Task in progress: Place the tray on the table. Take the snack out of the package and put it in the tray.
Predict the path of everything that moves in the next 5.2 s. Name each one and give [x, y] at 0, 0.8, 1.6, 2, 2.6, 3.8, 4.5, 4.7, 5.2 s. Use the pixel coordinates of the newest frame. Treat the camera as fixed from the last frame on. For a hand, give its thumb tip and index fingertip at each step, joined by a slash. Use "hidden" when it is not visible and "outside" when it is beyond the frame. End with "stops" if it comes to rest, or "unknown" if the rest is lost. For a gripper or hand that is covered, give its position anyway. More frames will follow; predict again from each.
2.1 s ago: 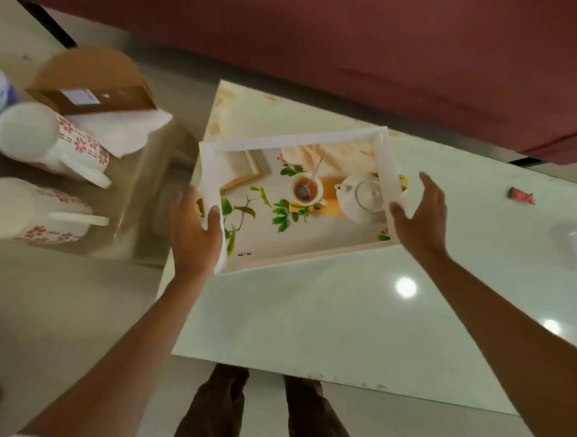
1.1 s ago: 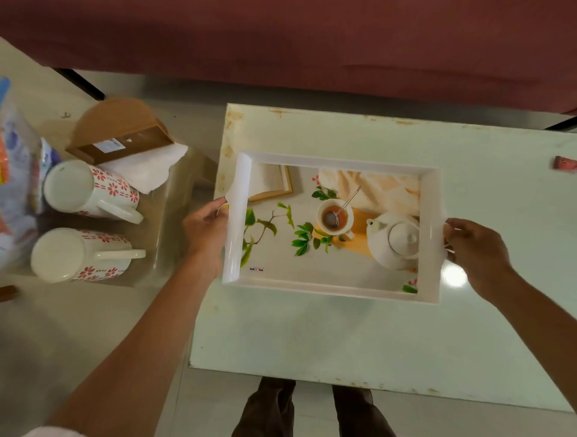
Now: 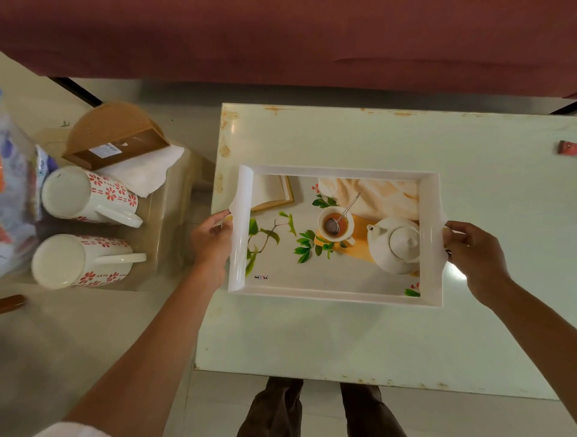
clear zip bag with blue seal: [20, 194] [20, 194] [20, 194] outside outside [439, 279] [407, 249] [431, 268] [378, 317]
orange Kurkure snack packet: hidden hidden hidden hidden hidden hidden [485, 265] [517, 293] [375, 297]
orange Kurkure snack packet: hidden hidden hidden hidden hidden hidden [412, 244] [413, 266] [332, 324]
pink snack packet: hidden hidden hidden hidden hidden hidden hidden [383, 344] [316, 404]
left hand: [227, 222]/[228, 209] [222, 222]/[215, 212] outside outside unknown
right hand: [443, 230]/[441, 223] [447, 230]/[451, 220] [129, 290]/[129, 257] outside unknown

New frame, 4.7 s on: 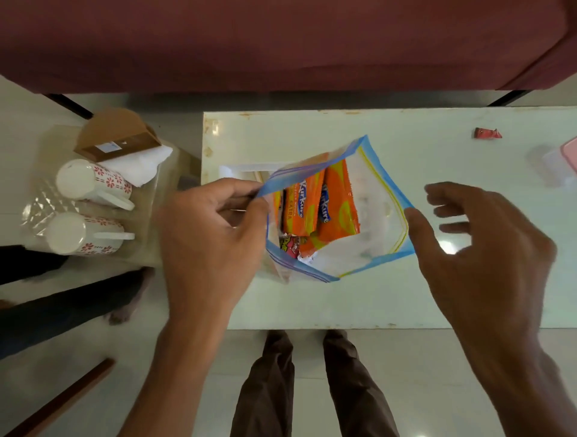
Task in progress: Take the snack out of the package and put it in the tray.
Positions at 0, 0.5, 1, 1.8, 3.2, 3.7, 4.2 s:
clear zip bag with blue seal: [329, 212] [304, 241] [292, 232] [300, 237] [320, 222] [268, 200] [279, 204]
orange Kurkure snack packet: [336, 205] [309, 231] [338, 202] [368, 173] [375, 169] stops
orange Kurkure snack packet: [303, 204] [260, 239] [255, 221] [312, 206] hidden [428, 230] [375, 243]
orange Kurkure snack packet: hidden hidden hidden [291, 214] [321, 200] [255, 187] [293, 199]
orange Kurkure snack packet: hidden hidden [229, 237] [277, 233] [294, 219] [230, 204] [269, 220]
pink snack packet: [290, 245] [257, 278] [256, 270] [303, 262] [318, 253] [255, 233] [294, 241]
left hand: [264, 191]/[266, 173] [235, 230]/[238, 224] [218, 230]/[218, 221] [240, 237]/[235, 227] [265, 219]/[271, 216] [204, 203]/[219, 199] [217, 207]/[225, 209]
right hand: [419, 210]/[429, 194] [305, 228]/[306, 215] unknown

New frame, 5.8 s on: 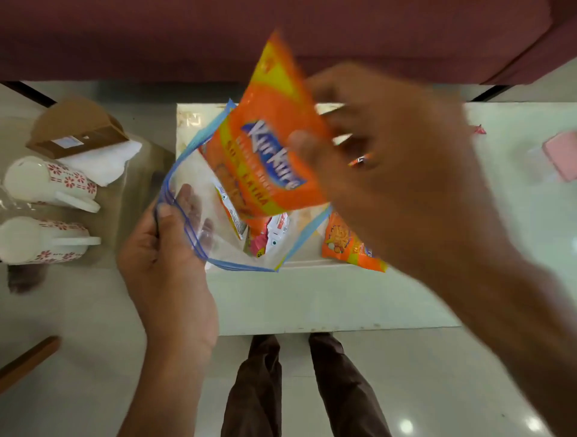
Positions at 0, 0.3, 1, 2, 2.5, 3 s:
clear zip bag with blue seal: [239, 212] [227, 192] [248, 200] [279, 241] [240, 221] [210, 226]
orange Kurkure snack packet: hidden [430, 69] [339, 172] [337, 185] stops
orange Kurkure snack packet: [230, 212] [203, 201] [225, 195] [250, 224] [263, 238] [213, 228]
pink snack packet: [267, 234] [236, 232] [250, 230] [267, 267] [276, 201] [403, 210]
left hand: [166, 206]/[191, 186] [139, 205]/[168, 186] [159, 207]/[178, 184] [210, 227]/[218, 197] [169, 224]/[192, 207] [110, 230]/[144, 208]

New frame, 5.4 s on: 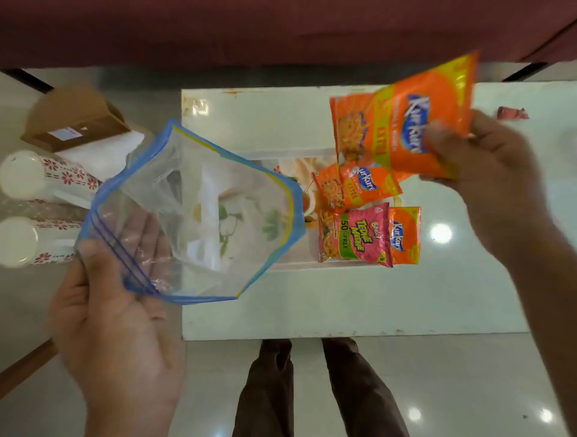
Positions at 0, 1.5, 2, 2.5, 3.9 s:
clear zip bag with blue seal: hidden hidden [338, 244] [365, 331] outside

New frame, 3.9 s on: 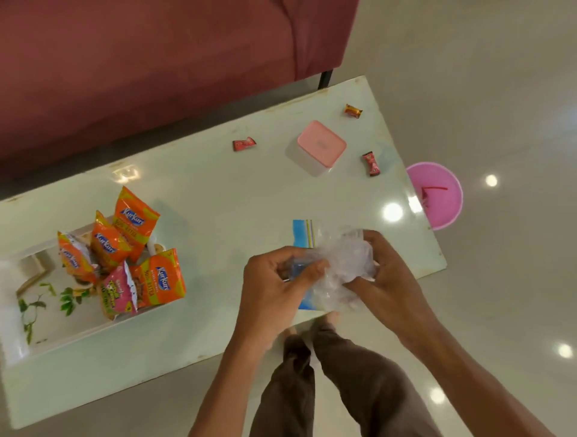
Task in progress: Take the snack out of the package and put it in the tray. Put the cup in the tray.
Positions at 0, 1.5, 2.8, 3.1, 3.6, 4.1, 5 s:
clear zip bag with blue seal: [332, 266] [418, 190] hidden hidden hidden hidden hidden
left hand: [326, 260]/[322, 248] [410, 220]/[413, 212] outside outside outside outside outside
right hand: [331, 273]/[342, 243] [422, 205]/[439, 185] [172, 422]/[173, 359] outside/[67, 391] outside outside outside

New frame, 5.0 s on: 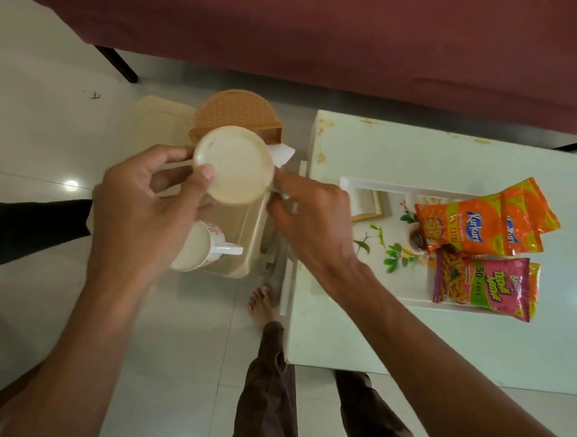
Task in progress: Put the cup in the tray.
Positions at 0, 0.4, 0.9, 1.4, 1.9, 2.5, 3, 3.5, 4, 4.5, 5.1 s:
white mug with red flowers: [234, 167] [392, 229] [428, 251] [419, 226] stops
white mug with red flowers: [197, 246] [197, 246] [197, 246] [197, 246] [197, 246] [197, 246] [197, 246] [189, 243] [220, 244] [408, 276] [418, 268]
left hand: [210, 163]/[203, 150] [401, 214]/[365, 169] [437, 238]/[427, 223] [428, 212]/[422, 210] [424, 207]/[411, 203] [426, 207]/[406, 200] [192, 229]/[195, 212] [160, 254]/[166, 240] [198, 249]/[200, 235] [402, 270]/[388, 261] [415, 263]/[407, 262]
right hand: [276, 192]/[268, 171] [419, 214]/[411, 197] [445, 216]/[428, 192] [445, 222]/[436, 206] [443, 219]/[432, 212] [441, 219]/[435, 213] [366, 236]/[358, 226] [181, 237]/[192, 214] [228, 230]/[227, 213] [427, 278]/[422, 257] [440, 269]/[436, 254]

